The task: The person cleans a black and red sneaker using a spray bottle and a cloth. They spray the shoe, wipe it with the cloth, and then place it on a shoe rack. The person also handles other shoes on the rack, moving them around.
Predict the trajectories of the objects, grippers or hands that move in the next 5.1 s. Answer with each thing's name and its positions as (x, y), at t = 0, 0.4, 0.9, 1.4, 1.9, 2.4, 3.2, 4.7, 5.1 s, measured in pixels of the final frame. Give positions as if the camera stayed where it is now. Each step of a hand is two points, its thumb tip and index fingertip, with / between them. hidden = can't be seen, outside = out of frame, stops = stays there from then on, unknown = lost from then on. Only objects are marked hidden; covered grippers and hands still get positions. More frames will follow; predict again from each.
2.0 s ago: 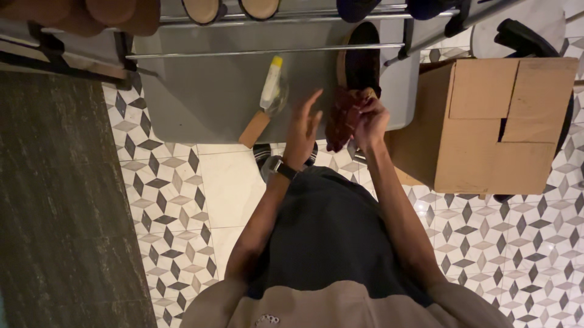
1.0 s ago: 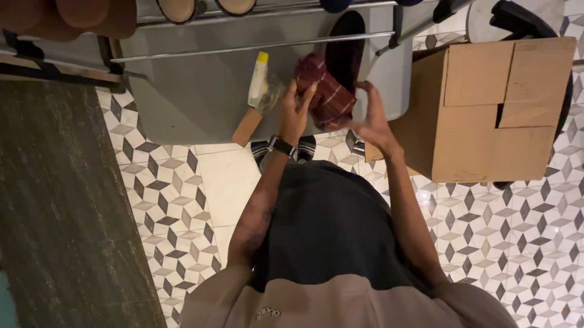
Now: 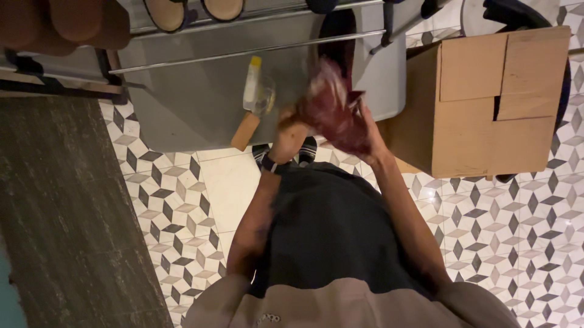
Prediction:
maroon striped cloth: (334, 111) (347, 107) (320, 124) (315, 128) (326, 110) (301, 124) (330, 87) (320, 131) (320, 128)
black and red sneaker: (338, 49) (338, 49) (338, 49) (338, 49) (338, 49) (338, 49) (340, 61) (329, 62) (329, 62)
left hand: (306, 114)/(308, 104) (309, 125)/(323, 124) (306, 108)/(319, 97) (312, 118)/(319, 103) (312, 118)/(310, 98) (297, 115)/(288, 100) (330, 104)/(325, 80) (315, 117)/(320, 93) (313, 106)/(314, 94)
right hand: (368, 106)/(342, 107) (369, 97)/(371, 86) (358, 134)/(331, 123) (332, 138)/(320, 120) (341, 110)/(347, 99) (331, 113)/(347, 92) (343, 107)/(353, 105) (347, 99)/(350, 85) (347, 100)/(351, 82)

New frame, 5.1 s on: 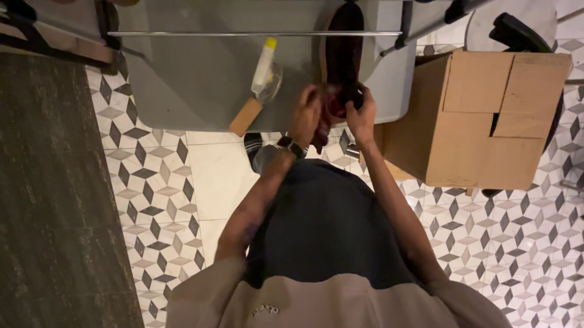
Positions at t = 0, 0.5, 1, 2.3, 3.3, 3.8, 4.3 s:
maroon striped cloth: (322, 126) (327, 123) (324, 101) (331, 123) (329, 130) (325, 129) (322, 117)
black and red sneaker: (342, 60) (352, 65) (349, 80) (351, 79) (355, 65) (350, 70) (347, 71)
left hand: (317, 104)/(319, 92) (327, 90)/(334, 70) (320, 75)/(320, 57) (330, 107)/(336, 82) (329, 113)/(337, 93) (329, 100)/(335, 83) (320, 84)/(332, 62)
right hand: (352, 101)/(357, 83) (364, 105)/(368, 79) (362, 126)/(359, 104) (362, 119)/(358, 102) (364, 104)/(375, 87) (360, 107)/(358, 94) (358, 110)/(353, 96)

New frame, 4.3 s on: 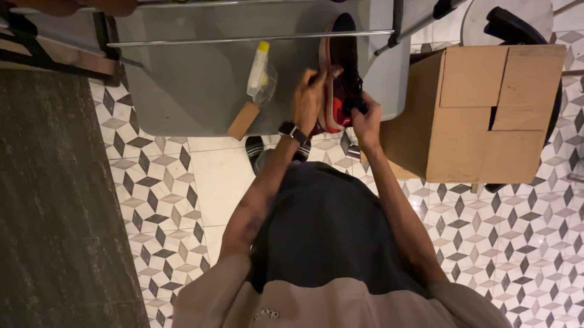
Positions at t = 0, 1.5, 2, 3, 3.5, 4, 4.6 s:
maroon striped cloth: (319, 118) (324, 125) (326, 115) (333, 129) (334, 124) (341, 119) (327, 110)
black and red sneaker: (342, 73) (345, 62) (350, 59) (338, 41) stops
left hand: (316, 87)/(327, 64) (320, 104)/(327, 81) (326, 123)/(338, 102) (317, 103)/(331, 98) (304, 97)/(320, 100) (336, 125)/(334, 109) (316, 111)/(302, 125)
right hand: (355, 111)/(349, 97) (353, 103)/(350, 91) (361, 98)/(358, 84) (354, 114)/(346, 109) (358, 119)/(355, 118) (355, 118)/(361, 110) (381, 105)/(376, 105)

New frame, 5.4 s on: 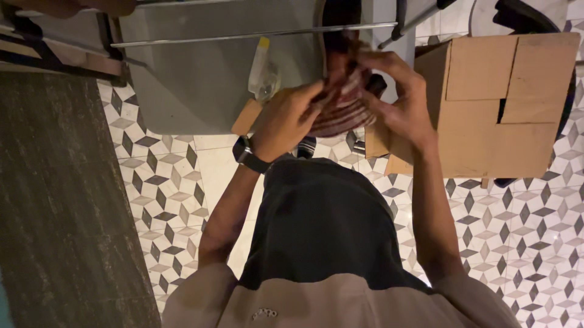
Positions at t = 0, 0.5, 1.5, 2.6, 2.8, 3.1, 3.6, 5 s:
maroon striped cloth: (343, 102) (331, 102) (322, 113) (134, 55) (171, 67) (211, 89) (208, 91) (215, 84)
left hand: (320, 104)/(324, 82) (313, 75)/(310, 95) (327, 122)/(292, 56) (97, 79)/(81, 65) (151, 113)/(153, 102) (193, 132)/(198, 125) (188, 133)/(194, 129) (177, 84)/(167, 76)
right hand: (358, 94)/(359, 60) (349, 94)/(351, 84) (317, 98)/(318, 58) (197, 50)/(181, 32) (221, 96)/(208, 86) (254, 121)/(245, 114) (217, 125)/(224, 92) (253, 72)/(260, 54)

